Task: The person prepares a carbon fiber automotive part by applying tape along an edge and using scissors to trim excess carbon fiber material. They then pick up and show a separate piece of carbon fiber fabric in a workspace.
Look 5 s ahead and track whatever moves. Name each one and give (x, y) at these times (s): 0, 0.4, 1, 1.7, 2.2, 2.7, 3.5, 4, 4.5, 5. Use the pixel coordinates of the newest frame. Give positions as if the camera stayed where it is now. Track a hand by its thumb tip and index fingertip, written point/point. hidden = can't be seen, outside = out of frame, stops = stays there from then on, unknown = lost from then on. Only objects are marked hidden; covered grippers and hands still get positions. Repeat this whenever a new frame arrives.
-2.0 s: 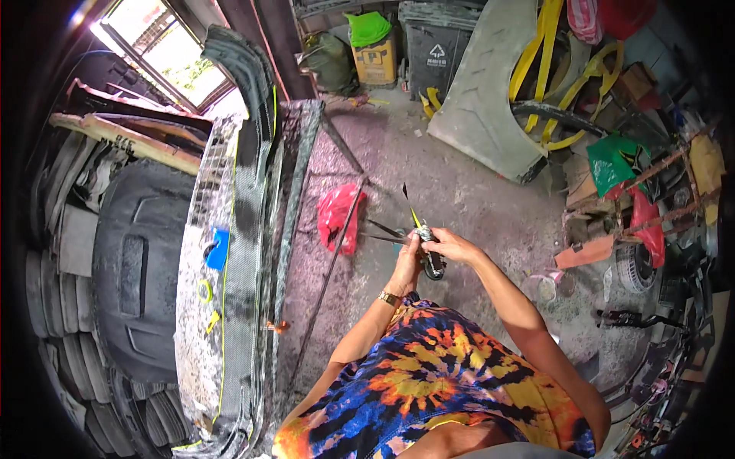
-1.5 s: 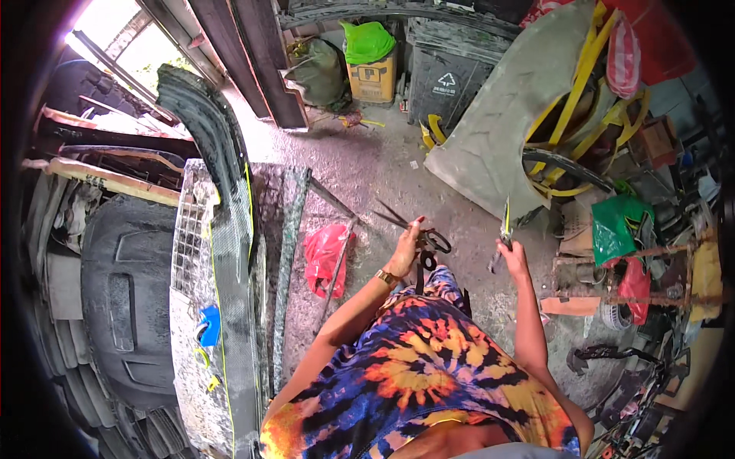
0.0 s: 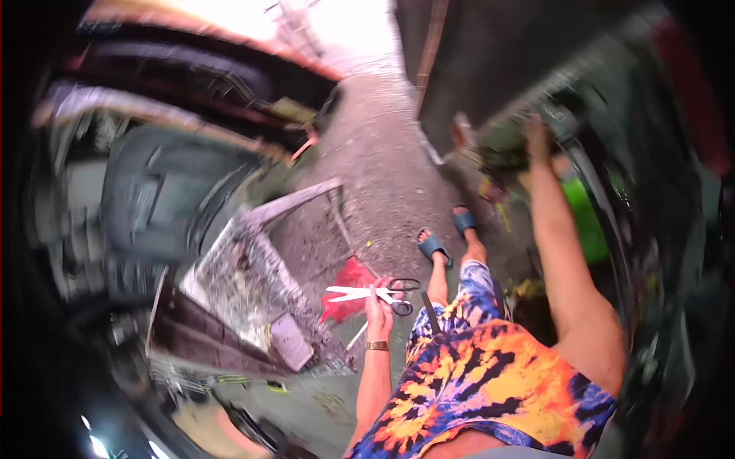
black-handled scissors: (379, 294) (379, 355) (347, 406) (314, 444) (274, 437) (274, 420) (303, 457) outside (328, 456) outside
left hand: (367, 283)/(379, 277) (382, 325)/(386, 328) (353, 394)/(360, 394) (307, 438)/(315, 437) (362, 457)/(363, 456) outside outside outside outside outside
right hand: (524, 133)/(523, 135) (459, 233)/(462, 237) (372, 359)/(372, 352) (318, 433)/(317, 427) (279, 431)/(284, 430) (283, 406)/(282, 406) (305, 442)/(308, 437) (314, 447)/(318, 442) (339, 443)/(342, 438) (344, 450)/(348, 447)

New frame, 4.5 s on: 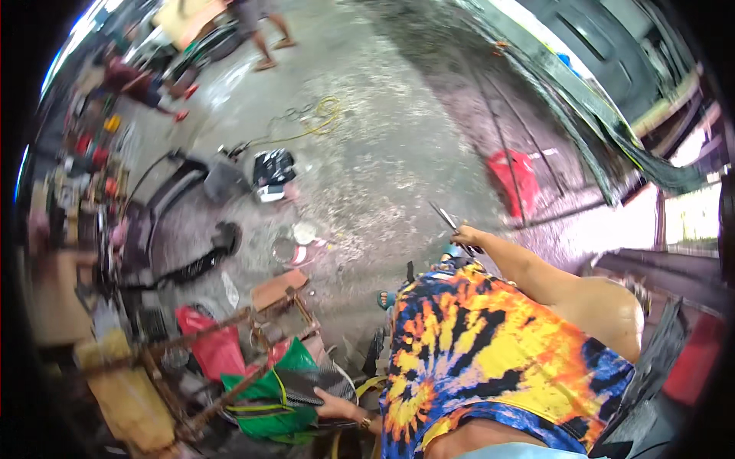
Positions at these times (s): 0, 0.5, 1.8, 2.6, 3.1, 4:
black-handled scissors: (456, 229) (491, 250) (603, 226) (615, 156) stops
tape-edged carbon fiber fabric sheet: (312, 388) (265, 268) (400, 125) (372, 154) (391, 98) hidden
left hand: (312, 383)/(313, 394) (236, 290)/(241, 283) (385, 119)/(378, 111) (344, 155)/(339, 151) (372, 95)/(367, 93) (363, 72)/(361, 70)
right hand: (454, 241)/(456, 242) (478, 248)/(477, 253) (592, 231)/(590, 230) (615, 135)/(615, 137) unknown

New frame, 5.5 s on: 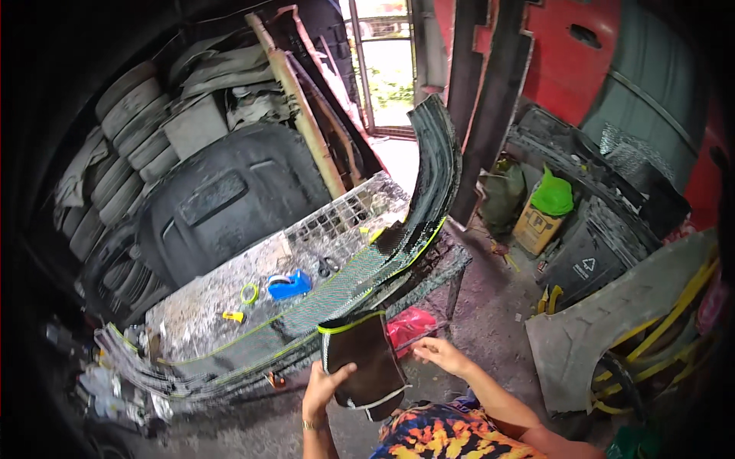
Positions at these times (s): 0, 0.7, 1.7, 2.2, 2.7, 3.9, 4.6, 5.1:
tape-edged carbon fiber fabric sheet: (362, 361) (439, 323) (513, 299) (555, 297) (537, 313) (500, 329) (478, 339) (513, 316)
left hand: (355, 366)/(352, 360) (431, 325)/(427, 320) (435, 331)/(438, 320) (500, 340)/(505, 332) (430, 333)/(425, 324) (368, 422)/(369, 426) (367, 405)/(360, 410) (330, 411)/(324, 403)
right hand: (417, 350)/(411, 348) (460, 324)/(440, 303) (552, 290)/(540, 288) (583, 293)/(573, 294) (611, 263)/(612, 247) (602, 221)/(604, 226) (559, 261)/(559, 249) (617, 168)/(610, 142)

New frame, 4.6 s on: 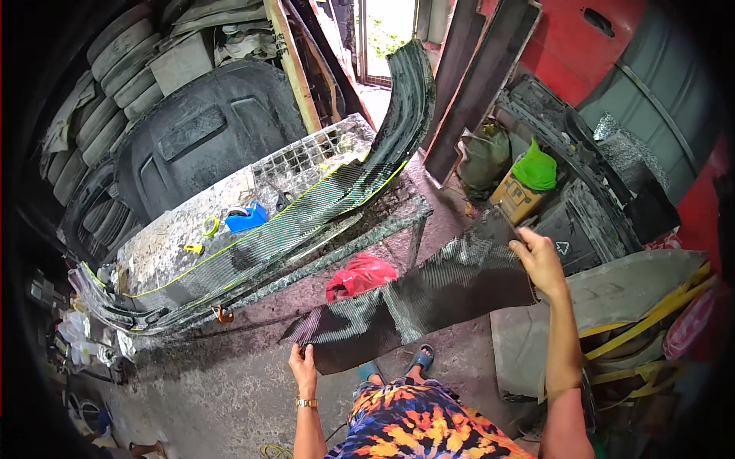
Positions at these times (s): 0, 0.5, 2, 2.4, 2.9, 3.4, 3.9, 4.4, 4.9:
tape-edged carbon fiber fabric sheet: (419, 298) (455, 284) (441, 296) (423, 331) (475, 251) (530, 159) (502, 203) (503, 160) (476, 88)
left hand: (310, 344)/(303, 348) (277, 346)/(273, 337) (279, 373)/(280, 374) (300, 377)/(305, 377) (302, 327)/(304, 320) (369, 318)/(374, 314) (358, 308)/(357, 314) (381, 282)/(382, 284) (378, 252)/(378, 252)
right hand: (515, 242)/(518, 230) (599, 169)/(600, 141) (537, 194)/(546, 195) (517, 220)/(520, 222) (643, 167)/(630, 170) unknown

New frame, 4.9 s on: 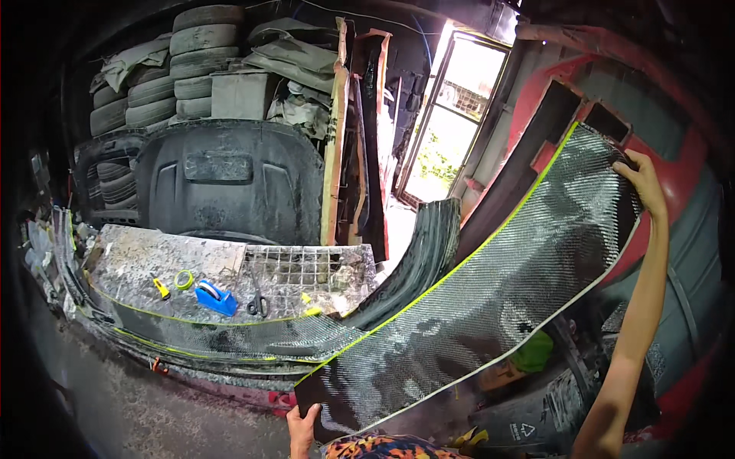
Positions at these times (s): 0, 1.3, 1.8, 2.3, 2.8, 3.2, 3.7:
tape-edged carbon fiber fabric sheet: (488, 304) (464, 232) (466, 213) (458, 225) (455, 226) (437, 257) (409, 296)
left hand: (318, 407)/(319, 406) (322, 342)/(321, 341) (324, 349)/(322, 349) (314, 344)/(312, 344) (308, 342)/(306, 342) (306, 347)/(303, 346) (312, 343)/(305, 344)
right hand: (614, 165)/(617, 171) (508, 98)/(505, 97) (505, 80)/(496, 75) (522, 91)/(516, 86) (500, 97)/(494, 96) (489, 151)/(488, 153) (491, 235)/(487, 234)

